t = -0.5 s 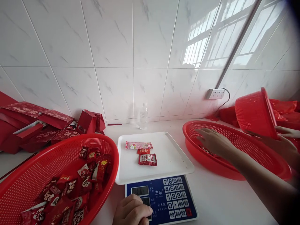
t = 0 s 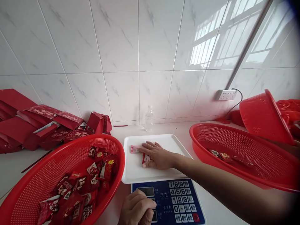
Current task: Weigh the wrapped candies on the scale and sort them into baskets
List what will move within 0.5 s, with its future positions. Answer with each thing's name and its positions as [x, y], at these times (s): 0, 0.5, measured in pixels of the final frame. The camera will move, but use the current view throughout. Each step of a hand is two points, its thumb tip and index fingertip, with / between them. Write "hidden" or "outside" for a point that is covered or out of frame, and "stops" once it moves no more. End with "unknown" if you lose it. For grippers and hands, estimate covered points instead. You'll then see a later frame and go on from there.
long pink wrapped candy: [137, 149] [147, 149]
red candy packet with white label: [146, 160] [156, 157]
right hand: [142, 167]/[136, 149] [153, 150]/[151, 148]

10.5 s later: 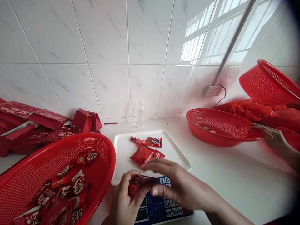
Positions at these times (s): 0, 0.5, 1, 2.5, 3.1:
dark red candy packet: [143, 181] [143, 145] [130, 148] [132, 150] [132, 150]
orange-red wrapped candy: [133, 189] [133, 189] [135, 191] [148, 199] [139, 187]
red candy packet with gold lettering: [158, 156] [158, 156] [158, 156] [158, 156] [157, 162]
left hand: [144, 183]/[140, 174] [140, 185]/[137, 171] [142, 187]/[142, 174] [157, 207]/[158, 183] [141, 185]/[146, 184]
right hand: [148, 191]/[140, 169] [144, 139]/[142, 143] [130, 145]/[129, 149] [151, 195]/[156, 206] [168, 165]/[154, 163]

